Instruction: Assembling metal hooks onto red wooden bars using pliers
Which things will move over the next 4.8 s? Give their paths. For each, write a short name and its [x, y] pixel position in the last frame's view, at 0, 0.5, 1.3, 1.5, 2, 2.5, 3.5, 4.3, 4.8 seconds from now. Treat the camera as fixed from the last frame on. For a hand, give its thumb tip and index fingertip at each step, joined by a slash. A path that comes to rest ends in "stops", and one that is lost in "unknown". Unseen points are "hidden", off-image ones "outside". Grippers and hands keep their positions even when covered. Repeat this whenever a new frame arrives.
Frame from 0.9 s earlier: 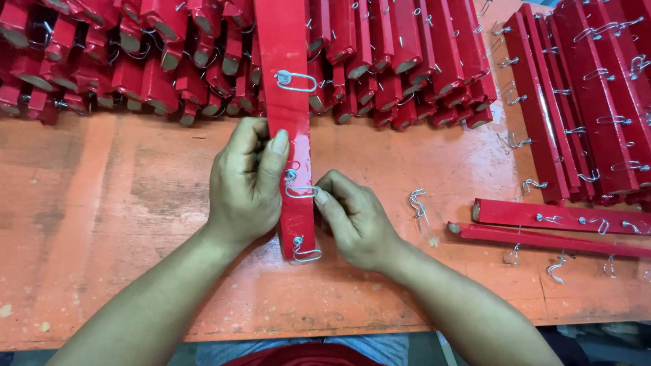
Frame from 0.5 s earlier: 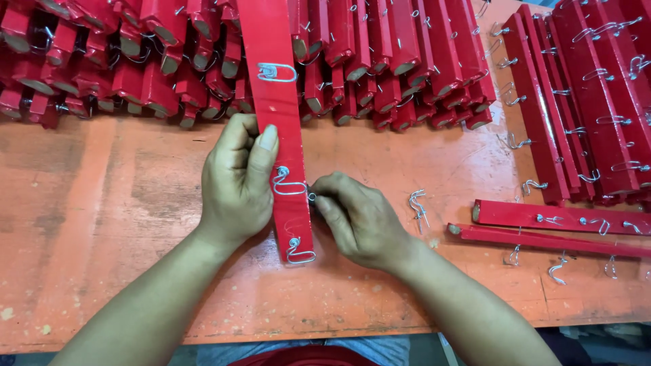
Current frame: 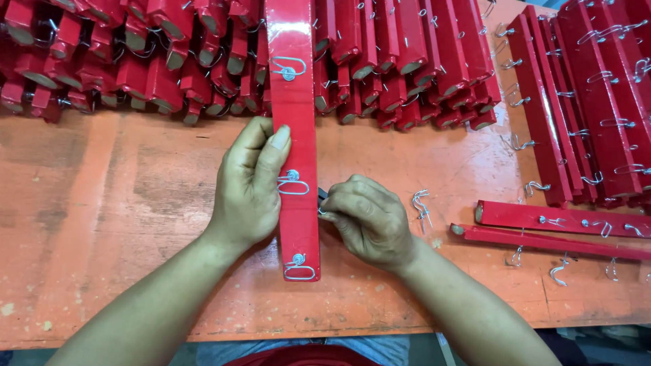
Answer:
red wooden bar with metal hooks: [293, 107] [293, 105] [290, 106] [284, 105] [291, 106] [287, 103] [294, 104] [348, 161] [308, 188]
left hand: [283, 134]/[296, 149] [285, 135]/[289, 139] [282, 134]/[288, 141] [274, 135]/[289, 146] [282, 133]/[290, 143] [279, 132]/[290, 140] [287, 137]/[295, 143] [314, 185]/[299, 206] [272, 194]/[255, 215]
right hand: [323, 214]/[321, 207] [320, 191]/[316, 203] [324, 200]/[316, 194] [321, 208]/[313, 200] [324, 194]/[314, 205] [322, 193]/[316, 200] [323, 192]/[318, 214] [415, 121]/[436, 89] [403, 155]/[415, 121]

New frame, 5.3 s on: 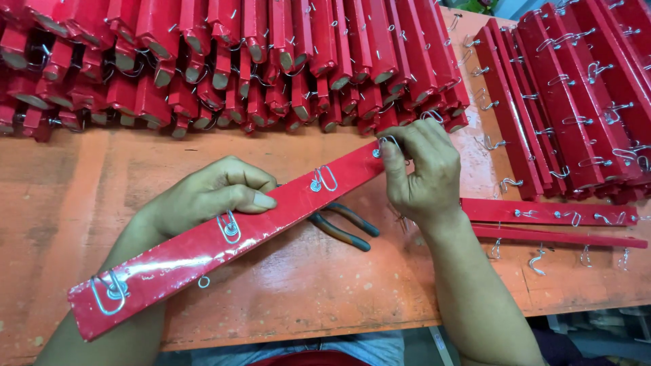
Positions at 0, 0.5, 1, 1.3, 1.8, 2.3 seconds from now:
red wooden bar with metal hooks: [300, 196] [285, 198] [192, 111] [303, 87] [347, 2] outside
left hand: [272, 206]/[243, 223] [259, 188]/[233, 206] [209, 121]/[242, 163] [291, 158]/[298, 118] [279, 32]/outside [293, 35]/[292, 9]
right hand: [385, 140]/[378, 134] [359, 183]/[368, 135] [352, 198]/[363, 185] [339, 185]/[363, 193] [352, 8]/[391, 41] outside

